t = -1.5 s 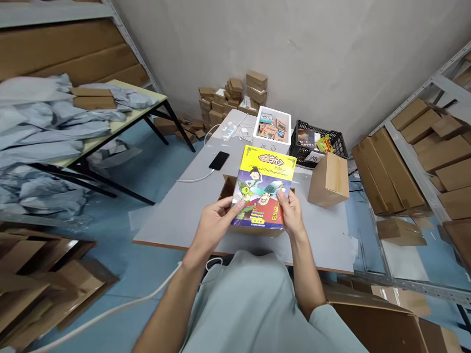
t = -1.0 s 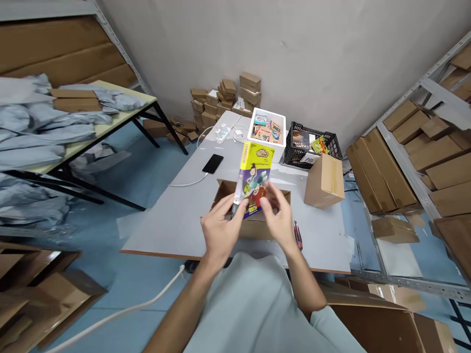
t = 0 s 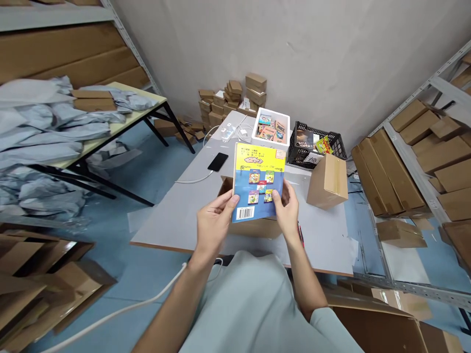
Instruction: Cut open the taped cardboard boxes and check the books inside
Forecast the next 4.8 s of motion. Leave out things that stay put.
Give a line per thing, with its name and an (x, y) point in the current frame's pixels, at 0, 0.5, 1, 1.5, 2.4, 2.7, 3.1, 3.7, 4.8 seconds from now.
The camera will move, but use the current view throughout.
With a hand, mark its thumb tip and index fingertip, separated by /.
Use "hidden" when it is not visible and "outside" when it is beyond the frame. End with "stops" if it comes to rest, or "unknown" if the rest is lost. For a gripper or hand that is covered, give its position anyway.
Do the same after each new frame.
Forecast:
yellow and blue cartoon book: (258, 182) (260, 184) (257, 187) (270, 196) (261, 200) (260, 198) (256, 188) (265, 201) (264, 127)
opened cardboard box with white label: (252, 221) (252, 221) (252, 221) (252, 221) (252, 221) (252, 221) (252, 221) (252, 221) (201, 216)
left hand: (241, 194)/(240, 189) (248, 206)/(249, 195) (237, 197)/(236, 194) (277, 219)/(285, 213) (233, 198)/(219, 189) (223, 190)/(231, 192) (235, 179)/(233, 182) (248, 200)/(245, 186) (182, 211)/(198, 217)
right hand: (275, 190)/(278, 181) (268, 196)/(261, 195) (269, 192)/(264, 189) (262, 183)/(248, 200) (273, 194)/(281, 187) (280, 188)/(272, 187) (273, 189)/(268, 203) (280, 201)/(285, 186) (278, 207)/(275, 214)

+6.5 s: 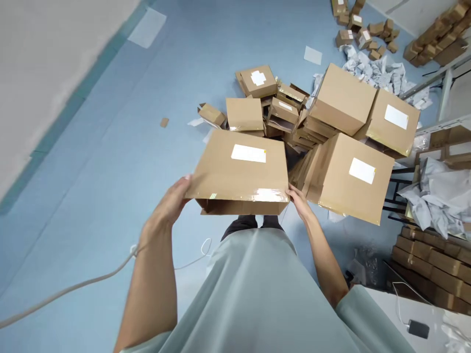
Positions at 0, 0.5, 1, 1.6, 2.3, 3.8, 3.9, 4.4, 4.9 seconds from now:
opened cardboard box with white label: (240, 172) (233, 121) (236, 139) outside stops
left hand: (193, 172)/(201, 179) (203, 141)/(205, 138) (217, 156)/(209, 148) (304, 276)/(299, 267) outside outside outside outside outside
right hand: (284, 190)/(279, 181) (262, 156)/(265, 146) (258, 164)/(264, 159) (297, 306)/(304, 289) outside outside outside outside outside

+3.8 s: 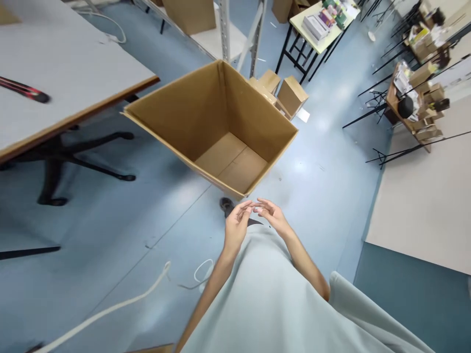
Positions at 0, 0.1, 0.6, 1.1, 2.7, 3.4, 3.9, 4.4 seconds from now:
taped cardboard box: (293, 95) (293, 95) (293, 95) (293, 95) (286, 86) (323, 59) (366, 98) (311, 152)
left hand: (251, 206)/(251, 201) (264, 208)/(263, 203) (340, 183)/(336, 181) (338, 140)/(337, 140) (293, 94)/(285, 99) (327, 67)/(314, 64) (361, 100)/(347, 101) (316, 184)/(276, 209)
right hand: (256, 209)/(255, 200) (271, 210)/(269, 201) (339, 183)/(332, 181) (340, 137)/(332, 140) (297, 95)/(297, 98) (334, 72)/(324, 75) (360, 89)/(343, 78) (303, 130)/(270, 115)

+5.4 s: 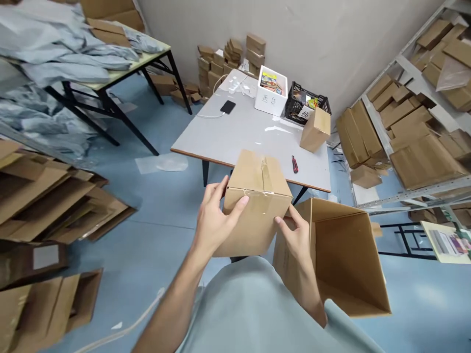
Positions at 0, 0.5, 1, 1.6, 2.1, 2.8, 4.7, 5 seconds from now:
taped cardboard box: (255, 201) (252, 144) (248, 136) stops
taped cardboard box: (359, 226) (359, 226) (359, 226) (359, 226) (359, 226) (359, 226) (353, 223) (393, 245)
left hand: (246, 197)/(233, 179) (237, 142)/(234, 137) (225, 139)/(226, 135) (277, 211)/(286, 211) outside outside (355, 243)/(347, 238) (386, 249)/(376, 242)
right hand: (277, 217)/(282, 198) (258, 154)/(257, 158) (241, 139)/(246, 145) (281, 220)/(290, 220) outside outside (367, 241)/(362, 240) (406, 242)/(395, 240)

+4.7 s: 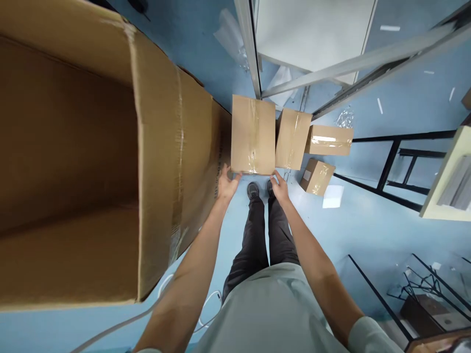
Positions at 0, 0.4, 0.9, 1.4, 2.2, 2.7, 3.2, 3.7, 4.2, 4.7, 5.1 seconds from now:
taped cardboard box: (253, 134) (250, 207) hidden hidden hidden hidden hidden hidden hidden hidden hidden
left hand: (242, 174)/(230, 162) (218, 214)/(199, 191) unknown
right hand: (270, 174)/(271, 170) (290, 214)/(285, 192) unknown

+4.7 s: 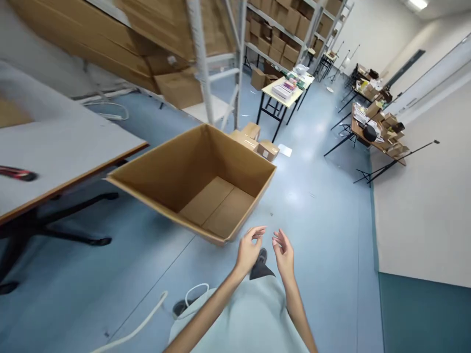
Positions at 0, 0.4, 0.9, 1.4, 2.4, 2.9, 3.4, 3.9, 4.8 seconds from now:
taped cardboard box: (244, 141) (244, 141) (244, 141) (244, 141) (244, 141) (236, 141) (256, 125) (271, 96) (264, 184)
left hand: (261, 237)/(266, 228) (309, 209)/(314, 202) (311, 152)/(313, 149) (287, 130)/(287, 128) (246, 144)/(243, 147) unknown
right hand: (274, 239)/(277, 229) (325, 205)/(323, 204) (314, 148)/(312, 148) (290, 126)/(286, 127) (249, 134)/(249, 136) (248, 142)/(247, 145) (256, 118)/(254, 124) (288, 93)/(276, 92) (282, 165)/(258, 169)

